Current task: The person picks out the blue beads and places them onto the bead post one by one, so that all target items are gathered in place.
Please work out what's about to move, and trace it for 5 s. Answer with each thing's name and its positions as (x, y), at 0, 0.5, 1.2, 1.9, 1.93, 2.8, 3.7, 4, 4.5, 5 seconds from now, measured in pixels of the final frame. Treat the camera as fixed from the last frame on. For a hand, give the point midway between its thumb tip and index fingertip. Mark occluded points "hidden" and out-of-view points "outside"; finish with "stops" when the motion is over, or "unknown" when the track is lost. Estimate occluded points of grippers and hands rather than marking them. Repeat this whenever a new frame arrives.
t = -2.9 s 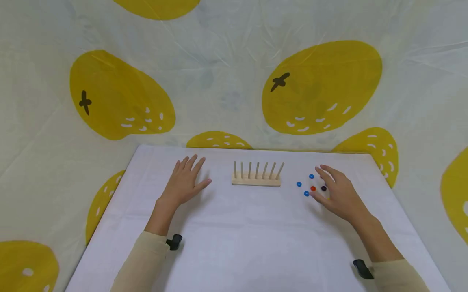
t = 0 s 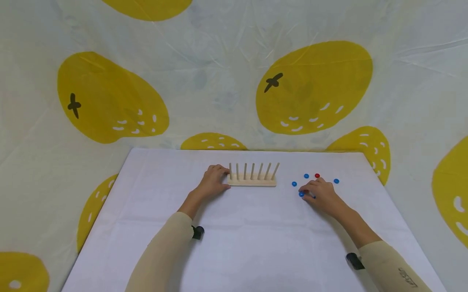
blue bead: (301, 194) (301, 194) (293, 184) (274, 170) (273, 169) (244, 161) (230, 163) (230, 163) (231, 165) (231, 178)
right hand: (307, 196) (306, 197) (299, 186) (279, 171) (278, 171) (249, 163) (234, 165) stops

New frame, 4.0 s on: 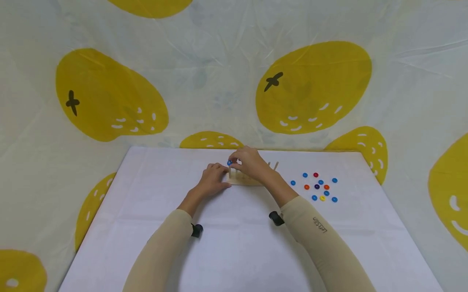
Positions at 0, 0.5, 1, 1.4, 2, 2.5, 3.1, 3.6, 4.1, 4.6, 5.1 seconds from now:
blue bead: (230, 162) (230, 164) (230, 177) stops
blue bead: (314, 198) (314, 198) (314, 198) (314, 198) (314, 198) (314, 198) (314, 198) (315, 198) (315, 196) (308, 190) (298, 176)
right hand: (234, 165) (234, 166) (236, 165) (240, 163) (267, 164) (293, 175) (314, 191) (318, 199) (319, 199) (313, 192) (302, 178)

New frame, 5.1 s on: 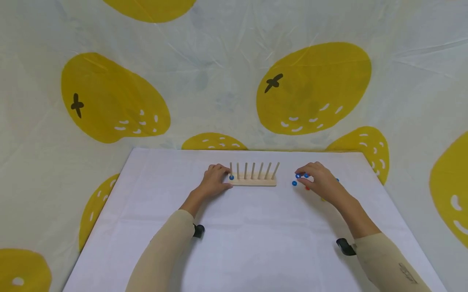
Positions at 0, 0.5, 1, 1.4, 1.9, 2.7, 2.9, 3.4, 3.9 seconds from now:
blue bead: (298, 176) (276, 161) (257, 159) (242, 160) (232, 161) (231, 164) (231, 163) (231, 165) (232, 176)
right hand: (303, 178) (280, 163) (262, 162) (246, 162) (235, 163) (235, 166) (235, 166) (236, 166) (239, 164)

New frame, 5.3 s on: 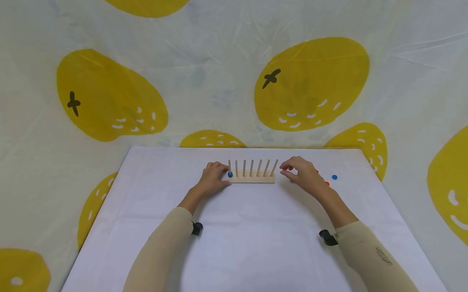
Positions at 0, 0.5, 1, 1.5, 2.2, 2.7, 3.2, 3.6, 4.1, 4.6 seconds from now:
blue bead: (292, 181) (292, 181) (293, 180) (293, 180) (289, 171) (284, 157) (262, 150) (246, 153) (235, 157) (229, 159)
right hand: (287, 171) (296, 178) (298, 181) (298, 182) (294, 173) (288, 158) (266, 152) (251, 155) (239, 159) (233, 162)

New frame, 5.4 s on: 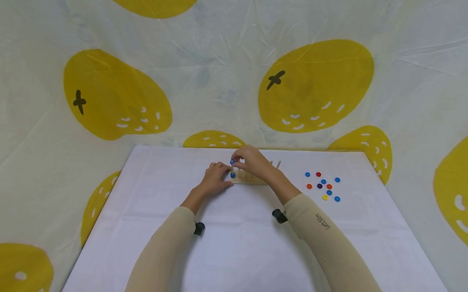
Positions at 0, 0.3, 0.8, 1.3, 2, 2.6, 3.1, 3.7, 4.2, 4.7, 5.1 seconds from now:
blue bead: (233, 161) (232, 162) (232, 173) stops
blue bead: (337, 199) (337, 199) (337, 199) (337, 199) (337, 199) (337, 199) (337, 199) (337, 199) (337, 200) (337, 197) (330, 187)
right hand: (236, 164) (237, 163) (238, 163) (245, 161) (278, 167) (316, 179) (335, 193) (340, 202) (340, 203) (340, 200) (333, 190)

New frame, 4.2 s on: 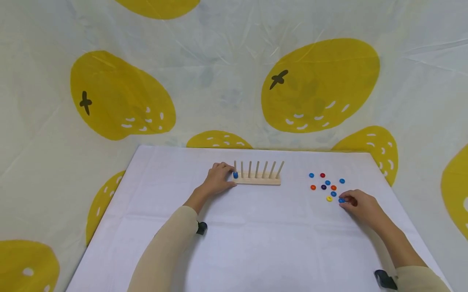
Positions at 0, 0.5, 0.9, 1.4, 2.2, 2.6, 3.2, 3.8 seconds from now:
blue bead: (341, 200) (341, 198) (334, 187) (313, 172) (271, 156) (252, 156) (237, 159) (235, 161)
right hand: (345, 204) (344, 201) (338, 191) (318, 175) (275, 158) (255, 158) (241, 161) (238, 163)

